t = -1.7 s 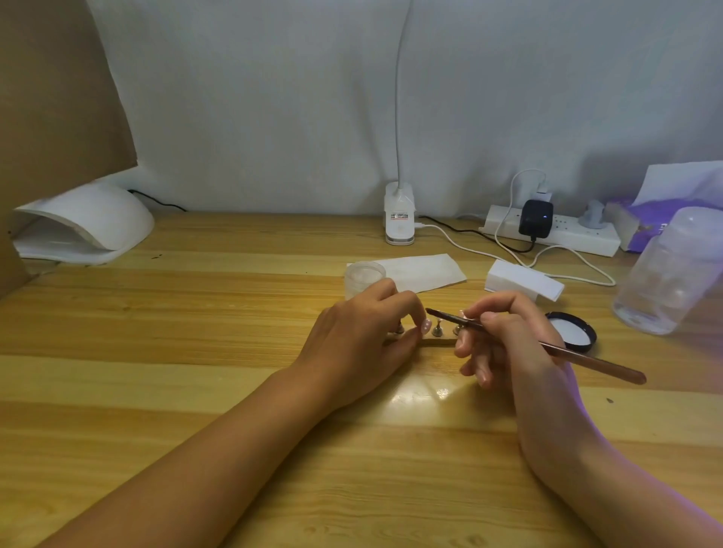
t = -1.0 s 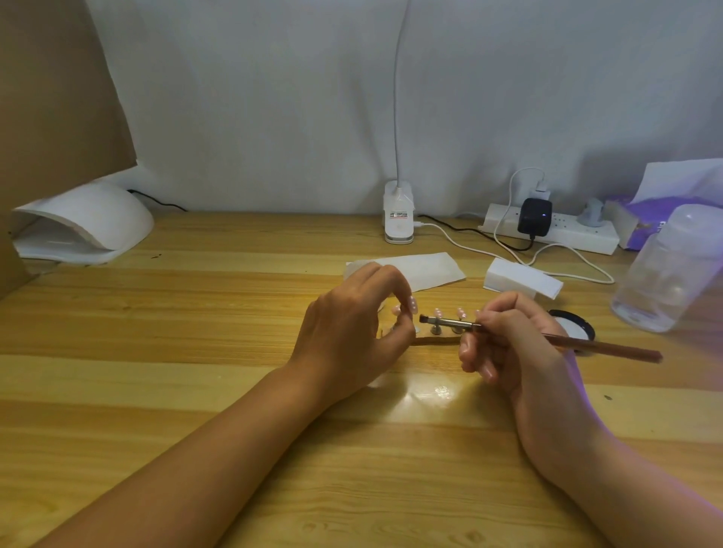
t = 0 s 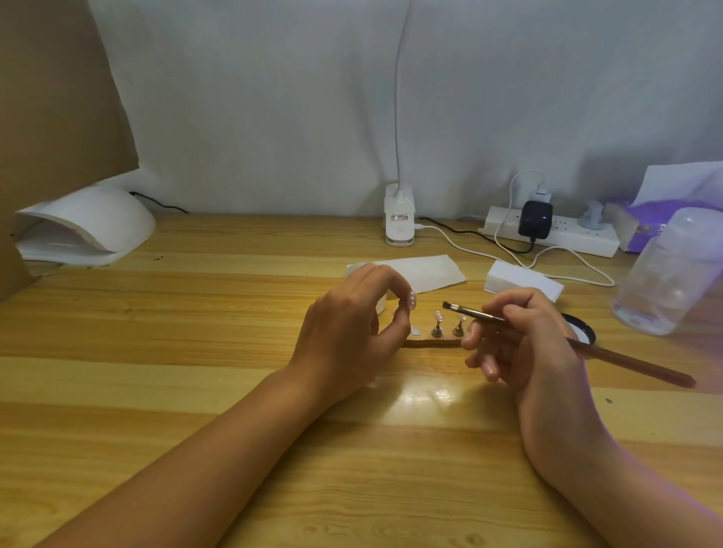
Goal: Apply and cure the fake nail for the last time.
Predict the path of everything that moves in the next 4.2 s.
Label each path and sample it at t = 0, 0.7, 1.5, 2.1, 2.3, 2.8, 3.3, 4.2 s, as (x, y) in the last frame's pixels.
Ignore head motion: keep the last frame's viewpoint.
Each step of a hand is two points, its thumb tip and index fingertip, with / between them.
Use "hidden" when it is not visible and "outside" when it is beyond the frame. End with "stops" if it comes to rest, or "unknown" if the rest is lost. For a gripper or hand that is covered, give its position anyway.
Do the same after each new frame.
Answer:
brown-handled nail brush: (568, 345) (567, 328) (535, 346) (509, 358) (509, 359) (525, 345) (518, 340) (516, 341)
wooden nail stand base: (435, 341) (439, 323) stops
fake nail on metal peg: (411, 303) (412, 316) (416, 322) (414, 327) stops
left hand: (404, 308)/(408, 302) (413, 326)/(413, 320) (414, 330)/(417, 327) (413, 333)/(415, 325) stops
right hand: (497, 306)/(482, 311) (507, 296)/(473, 302) (461, 318)/(458, 316) (435, 336)/(441, 326) (438, 339)/(440, 329) (453, 314)/(458, 311) (452, 314)/(459, 325) (452, 320)/(458, 328)

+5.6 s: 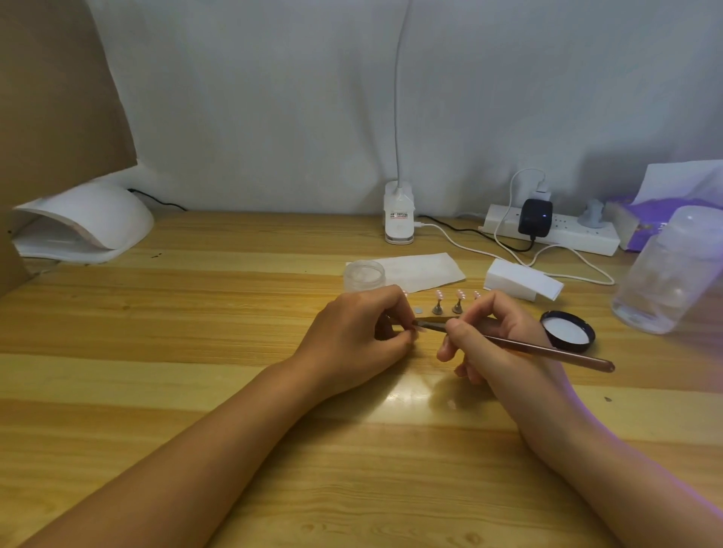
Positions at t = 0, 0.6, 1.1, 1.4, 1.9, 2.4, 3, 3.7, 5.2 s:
brown-handled nail brush: (514, 345) (523, 341) (523, 348) (535, 344) (489, 352) (490, 352) (500, 348) (505, 347) (476, 359)
wooden nail stand base: (437, 318) (437, 318) (437, 318) (437, 318) (437, 318) (437, 318) (437, 318) (439, 317) (441, 346)
fake nail on metal peg: (415, 325) (416, 326) (415, 325) (415, 322) (426, 321) (436, 319) (444, 317) (462, 318) (446, 334)
left hand: (414, 334)/(412, 328) (413, 333)/(412, 327) (413, 333)/(415, 327) (413, 330)/(418, 325) (422, 329)/(424, 321) (436, 328)/(432, 314) (436, 328)/(430, 308) (413, 316)/(398, 287) (435, 361)/(435, 316)
right hand: (445, 319)/(452, 325) (455, 316)/(464, 323) (453, 331)/(463, 329) (476, 291)/(475, 295) (437, 337)/(446, 302) (434, 335)/(454, 299) (438, 330)/(461, 293) (449, 333)/(474, 290) (441, 345)/(454, 305)

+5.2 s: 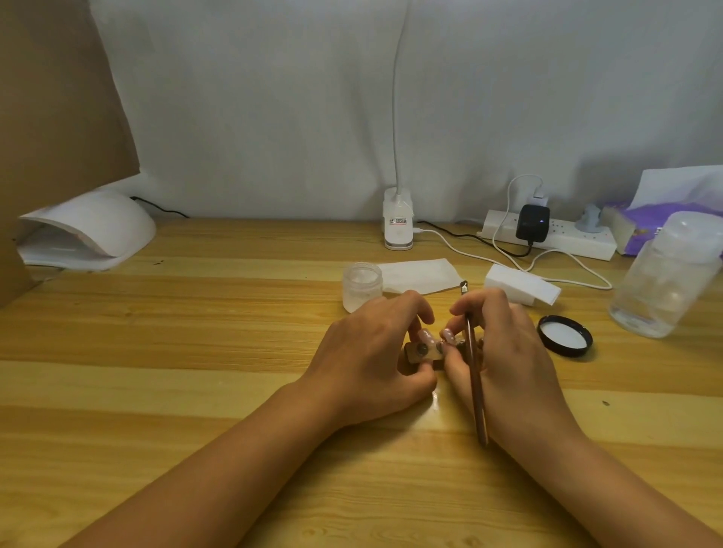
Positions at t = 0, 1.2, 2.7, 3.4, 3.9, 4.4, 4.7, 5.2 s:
brown-handled nail brush: (474, 364) (476, 353) (485, 341) (536, 338) (505, 331) (496, 335) (498, 334) (545, 335)
small translucent gel jar: (363, 286) (363, 286) (364, 287) (419, 331) (421, 335) (420, 339) (421, 340) (392, 306)
wooden nail stand base: (439, 351) (435, 326) (439, 320) stops
fake nail on metal peg: (445, 339) (422, 305) stops
left hand: (434, 365)/(434, 322) (411, 320)/(399, 294) (391, 301)/(346, 264) (441, 360)/(408, 299) (442, 366)/(413, 305) (444, 369)/(413, 308) (442, 370)/(413, 309) (423, 327)/(380, 281)
right hand: (440, 350)/(452, 311) (437, 339)/(460, 300) (441, 311)/(459, 294) (469, 331)/(463, 319) (450, 333)/(451, 321) (439, 337)/(444, 328) (441, 336)/(445, 325) (474, 309)/(467, 299)

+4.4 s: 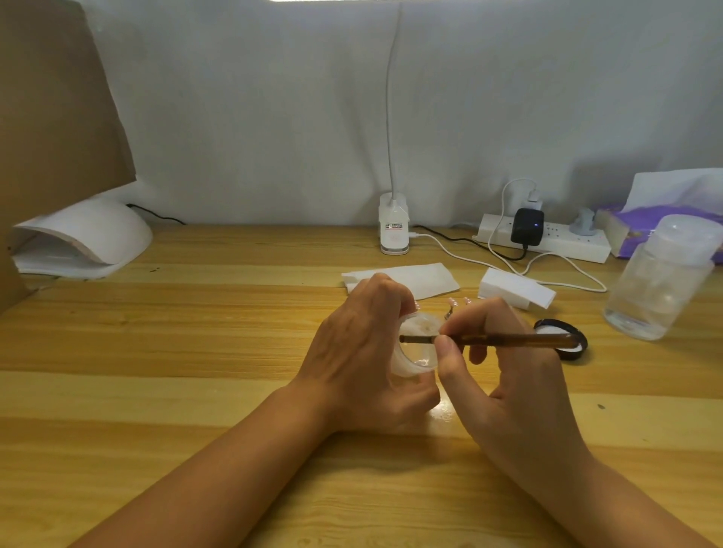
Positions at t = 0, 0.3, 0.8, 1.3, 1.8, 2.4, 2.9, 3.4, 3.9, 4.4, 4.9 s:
brown-handled nail brush: (489, 340) (491, 339) (536, 340) (559, 332) (549, 333) (546, 336) (544, 343) (549, 340) (539, 352) (544, 350) (548, 348)
small translucent gel jar: (415, 345) (415, 346) (386, 312) (330, 292) stops
left hand: (439, 374)/(408, 313) (437, 375)/(407, 314) (417, 332)/(375, 287) (350, 302)/(307, 264) (437, 348)/(425, 337) (443, 346)/(440, 343) (441, 349)/(438, 342) (439, 350)/(435, 344) stops
right hand: (432, 343)/(437, 333) (435, 342)/(438, 330) (466, 315)/(459, 305) (477, 307)/(480, 316) (477, 313)/(485, 327) (471, 315)/(480, 331) (463, 331)/(478, 339) (466, 310)/(474, 324) (458, 328)/(469, 339) (462, 321)/(473, 335) (462, 332)/(480, 339)

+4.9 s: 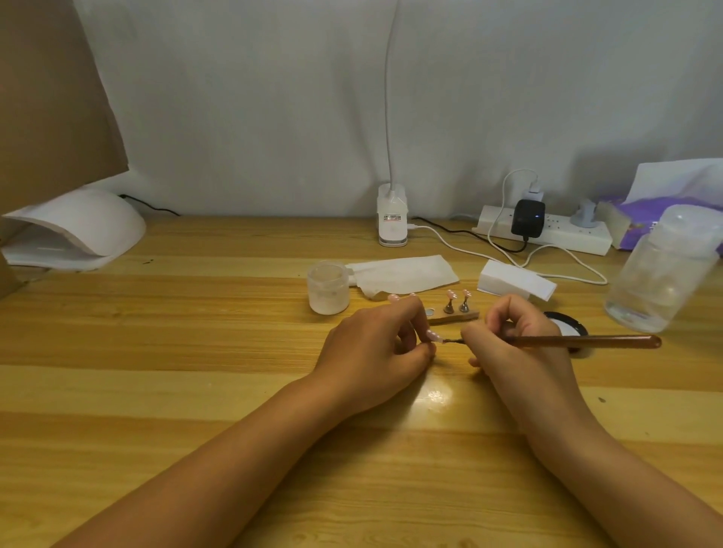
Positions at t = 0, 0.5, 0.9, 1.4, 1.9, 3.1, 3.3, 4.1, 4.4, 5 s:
brown-handled nail brush: (550, 341) (536, 350) (559, 348) (538, 352) (532, 355) (528, 364) (534, 360) (537, 356) (531, 360) (530, 357)
right hand: (462, 325)/(481, 332) (449, 325)/(465, 330) (470, 315)/(484, 325) (453, 329)/(468, 330) (445, 324)/(459, 323) (438, 336)/(456, 326) (439, 335)/(458, 327) (445, 328)/(460, 323) (439, 338)/(455, 328) (442, 327)/(456, 326)

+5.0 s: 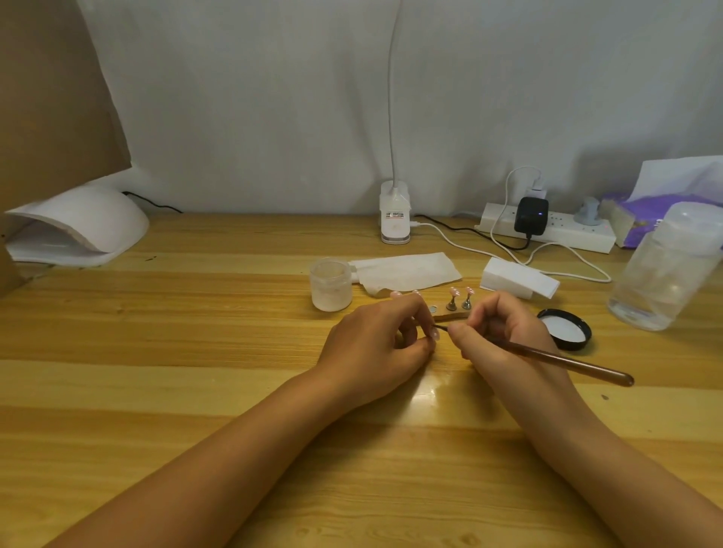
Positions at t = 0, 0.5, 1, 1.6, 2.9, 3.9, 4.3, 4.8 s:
brown-handled nail brush: (533, 354) (548, 354) (546, 355) (543, 356) (548, 352) (513, 360) (532, 350) (513, 362)
fake nail on metal peg: (434, 333) (434, 334) (433, 333) (433, 332) (433, 326) (453, 313) (473, 308) (462, 319)
left hand: (436, 339)/(437, 334) (435, 339)/(437, 335) (435, 339)/(438, 333) (436, 339)/(438, 332) (438, 336)/(438, 330) (444, 320)/(434, 302) (416, 299)/(394, 275) (406, 322)/(397, 285)
right hand: (445, 324)/(459, 323) (452, 328)/(466, 329) (446, 329)/(464, 335) (444, 325)/(464, 330) (476, 292)/(480, 296) (441, 326)/(468, 291) (456, 317)/(484, 286) (447, 331)/(471, 292)

